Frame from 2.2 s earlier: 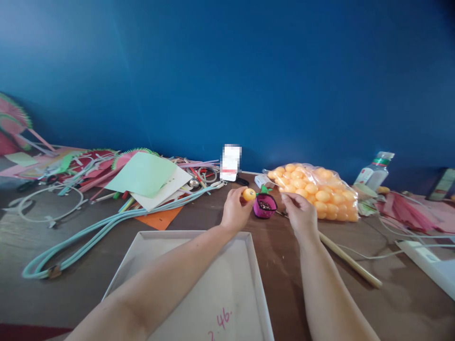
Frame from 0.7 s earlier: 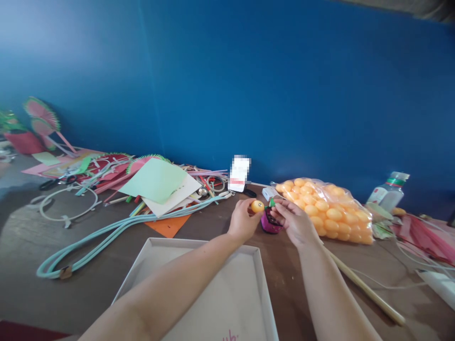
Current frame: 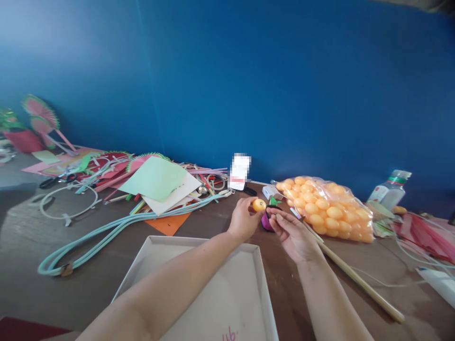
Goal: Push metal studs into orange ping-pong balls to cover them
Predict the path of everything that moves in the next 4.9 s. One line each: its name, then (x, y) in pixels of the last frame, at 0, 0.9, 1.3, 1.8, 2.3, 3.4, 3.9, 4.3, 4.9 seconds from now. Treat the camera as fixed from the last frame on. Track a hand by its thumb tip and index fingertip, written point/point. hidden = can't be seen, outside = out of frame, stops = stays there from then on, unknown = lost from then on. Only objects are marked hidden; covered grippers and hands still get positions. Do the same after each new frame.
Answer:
orange ping-pong ball with metal studs: (259, 206) (262, 208) (265, 210) (266, 212) (267, 213) (267, 214) (266, 214) (266, 215) (268, 212)
left hand: (263, 211)/(258, 199) (265, 215)/(262, 201) (267, 217)/(265, 202) (267, 218)/(268, 204) stops
right hand: (278, 215)/(276, 209) (276, 217)/(276, 212) (275, 217)/(276, 216) (275, 217)/(274, 216) (276, 217)/(276, 218) (276, 217)/(276, 219) (274, 217)/(274, 219) (273, 217)/(275, 219) (282, 212)/(281, 216)

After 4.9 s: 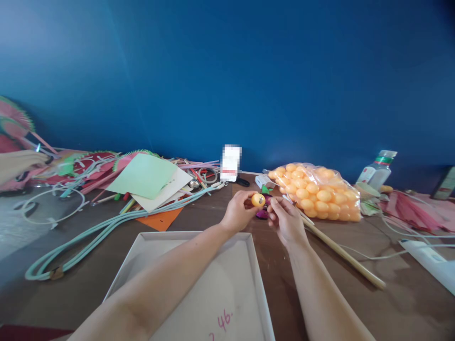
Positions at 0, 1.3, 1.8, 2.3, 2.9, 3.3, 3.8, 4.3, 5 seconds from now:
orange ping-pong ball with metal studs: (258, 200) (258, 201) (249, 196) (250, 196) (250, 197) (251, 197) (250, 196) (252, 195) (253, 194)
left hand: (260, 208)/(259, 194) (258, 209)/(260, 195) (252, 201)/(248, 190) (252, 202)/(248, 190) (253, 203)/(249, 191) (253, 203)/(250, 191) (253, 201)/(249, 191) (254, 202)/(251, 188) (256, 200)/(253, 189)
right hand: (271, 199)/(271, 202) (260, 206)/(259, 199) (276, 192)/(275, 191) (264, 205)/(264, 198) (263, 206)/(261, 205) (262, 204)/(259, 201) (265, 190)/(266, 191) (261, 197)/(261, 197) (284, 192)/(285, 193)

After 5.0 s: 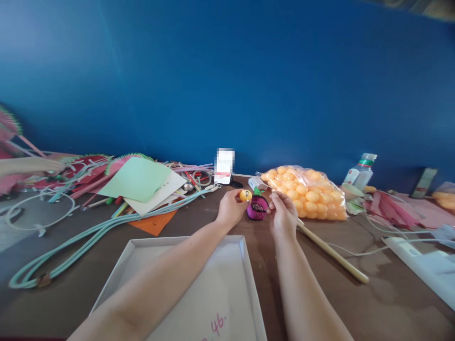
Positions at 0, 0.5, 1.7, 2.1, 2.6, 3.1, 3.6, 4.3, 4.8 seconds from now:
left hand: (248, 202)/(245, 191) (254, 196)/(255, 183) (244, 206)/(244, 193) stops
right hand: (273, 193)/(275, 194) (271, 195)/(270, 195) (251, 201)/(251, 201) (251, 201)/(251, 202) (251, 201)/(252, 203) (250, 201)/(251, 203) (250, 202)/(251, 203) (248, 202)/(252, 203) (255, 198)/(254, 204)

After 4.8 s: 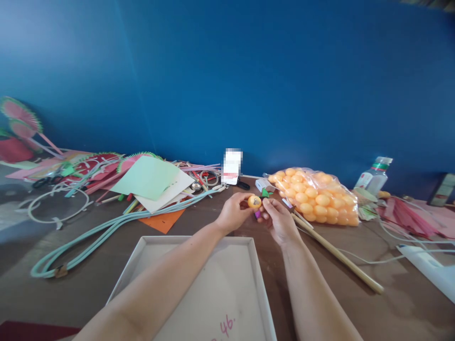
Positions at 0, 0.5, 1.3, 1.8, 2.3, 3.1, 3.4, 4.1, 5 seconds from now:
orange ping-pong ball with metal studs: (255, 202) (255, 203) (247, 198) (248, 200) (247, 199) (247, 199) (242, 194) stops
wooden-handled hammer: (332, 249) (332, 249) (332, 249) (332, 249) (332, 249) (334, 229) (278, 254) (260, 238) (264, 239)
left hand: (256, 209)/(255, 197) (258, 210)/(257, 197) (250, 204)/(248, 194) (250, 205)/(248, 194) (250, 205)/(247, 194) (250, 203)/(248, 193) (245, 198)/(241, 188) stops
right hand: (265, 200)/(264, 206) (260, 201)/(258, 203) (275, 196)/(272, 197) (274, 197)/(274, 199) unknown

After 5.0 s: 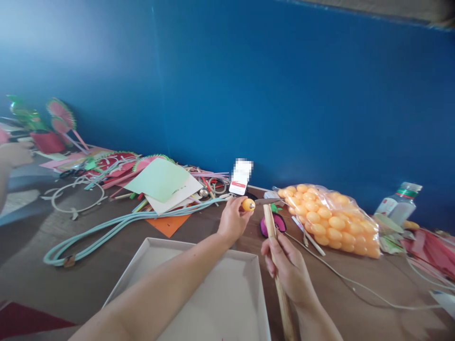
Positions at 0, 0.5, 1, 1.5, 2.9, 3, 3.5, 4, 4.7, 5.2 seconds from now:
right hand: (269, 239)/(264, 247) (267, 242)/(260, 238) (266, 242)/(261, 248) (271, 240)/(265, 243) stops

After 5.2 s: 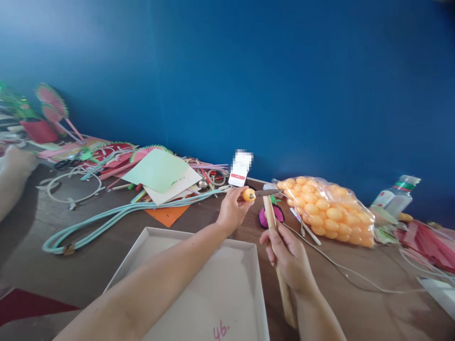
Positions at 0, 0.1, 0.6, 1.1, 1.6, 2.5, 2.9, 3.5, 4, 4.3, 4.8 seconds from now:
orange ping-pong ball with metal studs: (249, 194) (250, 195) (249, 194) (251, 195) (251, 195) (251, 195) (248, 194) (235, 189) (247, 189) (251, 193) (251, 194)
wooden-handled hammer: (277, 254) (280, 255) (277, 254) (284, 253) (282, 254) (284, 254) (274, 256) (274, 259) (264, 251) (262, 251) (265, 262)
left hand: (254, 202)/(251, 188) (254, 202)/(251, 188) (254, 201)/(250, 188) (254, 202)/(250, 189) (254, 201)/(251, 188) (254, 201)/(250, 188) (252, 201)/(249, 189) (240, 191)/(235, 185) (249, 195)/(245, 183) (253, 199)/(251, 187) (254, 202)/(251, 188)
right hand: (271, 231)/(265, 232) (271, 231)/(266, 234) (272, 230)/(266, 234) (278, 229)/(270, 226) (274, 230)/(266, 227) (278, 228)/(270, 229) (266, 233)/(260, 228) (263, 231)/(258, 221) (258, 237)/(255, 224) (257, 237)/(253, 227) (279, 210)/(275, 208)

